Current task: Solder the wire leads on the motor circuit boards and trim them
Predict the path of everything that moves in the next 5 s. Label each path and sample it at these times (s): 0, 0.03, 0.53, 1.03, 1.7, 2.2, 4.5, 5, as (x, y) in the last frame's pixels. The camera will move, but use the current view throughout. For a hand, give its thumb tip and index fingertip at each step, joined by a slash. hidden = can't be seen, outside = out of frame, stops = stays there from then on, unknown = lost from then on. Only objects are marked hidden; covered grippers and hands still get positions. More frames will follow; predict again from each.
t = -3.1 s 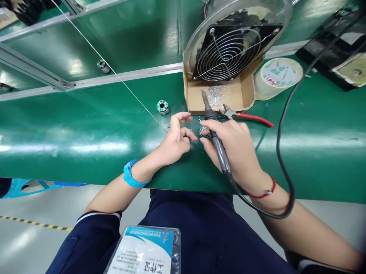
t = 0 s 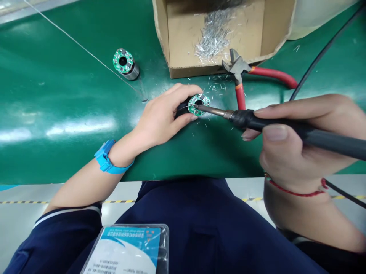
black soldering iron: (289, 131) (288, 131) (285, 131) (289, 125) (290, 123) (284, 124) hidden (299, 76)
thin silver solder wire: (91, 56) (93, 56) (93, 56) (93, 57) (93, 56) (97, 58) (105, 61) (90, 49)
right hand: (258, 129)/(255, 113) (258, 128)/(256, 111) (256, 131)/(258, 111) (259, 124)/(253, 106) (266, 120)/(260, 100) (253, 122)/(244, 111) unknown

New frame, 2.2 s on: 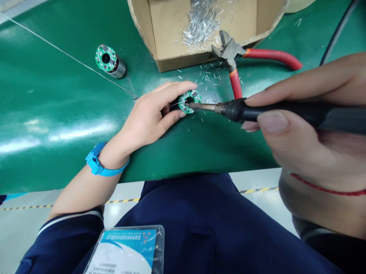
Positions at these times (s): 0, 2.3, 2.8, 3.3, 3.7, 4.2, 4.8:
black soldering iron: (283, 113) hidden (300, 55) (277, 81) (312, 46) (336, 66) (320, 48)
red-handled wire cutters: (239, 59) (239, 59) (239, 59) (226, 106) (248, 59) (235, 65) (235, 65)
small motor with round green circuit board: (189, 102) (190, 97) (187, 99) (187, 103) (177, 92) hidden hidden
thin silver solder wire: (74, 59) (86, 61) (67, 49) (70, 57) (15, 28) outside outside
left hand: (183, 113)/(196, 88) (185, 108)/(194, 81) (190, 111)/(195, 88) (193, 117)/(192, 93) (185, 107)/(182, 78) outside outside

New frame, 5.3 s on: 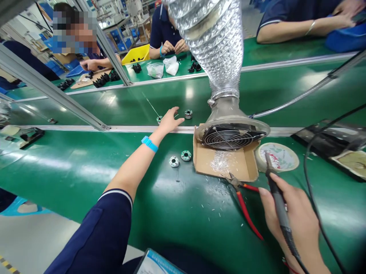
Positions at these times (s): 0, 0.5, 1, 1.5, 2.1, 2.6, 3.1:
black soldering iron: (280, 207) (283, 207) (274, 242) (264, 239) (256, 239) (255, 234) (252, 230)
small motor with round green circuit board: (188, 114) (168, 136) (188, 199) (216, 221) (214, 219) stops
thin silver solder wire: (152, 106) (141, 113) (140, 133) (154, 153) (158, 159) (157, 159) (156, 157)
left hand: (182, 120)/(178, 109) (165, 138)/(164, 133) (191, 204)/(192, 186) (221, 243)/(223, 215) (221, 242)/(220, 214) (220, 238)/(224, 214) (218, 237)/(222, 213)
right hand: (260, 191)/(270, 170) (265, 190)/(270, 175) (237, 212)/(240, 192) (221, 213)/(222, 188) (222, 210)/(221, 191) stops

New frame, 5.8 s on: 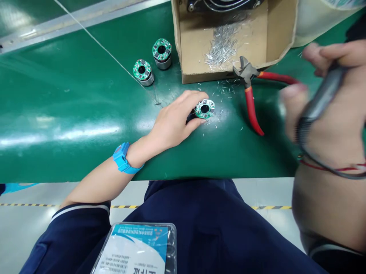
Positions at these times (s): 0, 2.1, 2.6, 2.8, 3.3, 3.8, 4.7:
black soldering iron: (326, 91) (326, 79) (342, 98) (354, 111) (294, 111) (269, 115) (298, 135)
small motor with round green circuit board: (143, 72) (149, 87) (155, 79) (168, 87) (213, 127) (211, 129) (201, 110)
small motor with round green circuit board: (204, 110) outside stops
thin silver solder wire: (106, 51) outside outside outside (50, 28) (53, 34) (108, 40)
left hand: (198, 121)/(210, 102) (148, 99)/(147, 80) (157, 94)/(150, 68) (172, 103)/(174, 77) (210, 140)/(222, 117) (211, 141)/(219, 120) (178, 113)/(191, 98)
right hand: (251, 115)/(307, 50) (274, 87)/(326, 37) unknown

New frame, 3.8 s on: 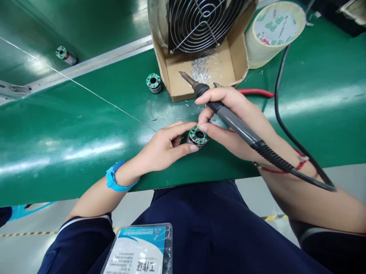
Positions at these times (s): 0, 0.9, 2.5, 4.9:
black soldering iron: (234, 123) (258, 136) (282, 109) (273, 93)
small motor with round green circuit board: (197, 137) (189, 122) (190, 124) (105, 29)
thin silver solder wire: (83, 87) (115, 82) (116, 90) (53, 33)
left hand: (200, 147)/(204, 129) (172, 127)/(181, 114) (189, 133)/(198, 116) (116, 35)/(109, 27)
right hand: (201, 126)/(198, 102) (234, 135)/(231, 120) (252, 106)/(265, 71) (254, 91)/(271, 56)

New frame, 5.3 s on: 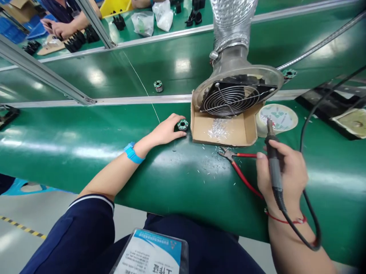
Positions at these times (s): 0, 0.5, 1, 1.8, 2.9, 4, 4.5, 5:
black soldering iron: (274, 164) (255, 185) (246, 183) (230, 186) (226, 180) (245, 189) (261, 176) (273, 166)
small motor with round green circuit board: (182, 125) (198, 167) (208, 182) (200, 170) (198, 164) stops
thin silver solder wire: (144, 88) (138, 105) (144, 120) (150, 110) (147, 118) (158, 129) (159, 129) (157, 125)
left hand: (185, 133)/(187, 119) (201, 179)/(204, 164) (211, 197)/(215, 176) (201, 172)/(201, 163) (195, 167)/(201, 165) (197, 163)/(204, 154) (199, 164)/(205, 154) (202, 168)/(208, 157)
right hand: (255, 156)/(267, 142) (223, 175)/(228, 154) (212, 172)/(213, 151) (208, 175)/(211, 158) (206, 169)/(207, 158) (231, 180)/(232, 171) unknown

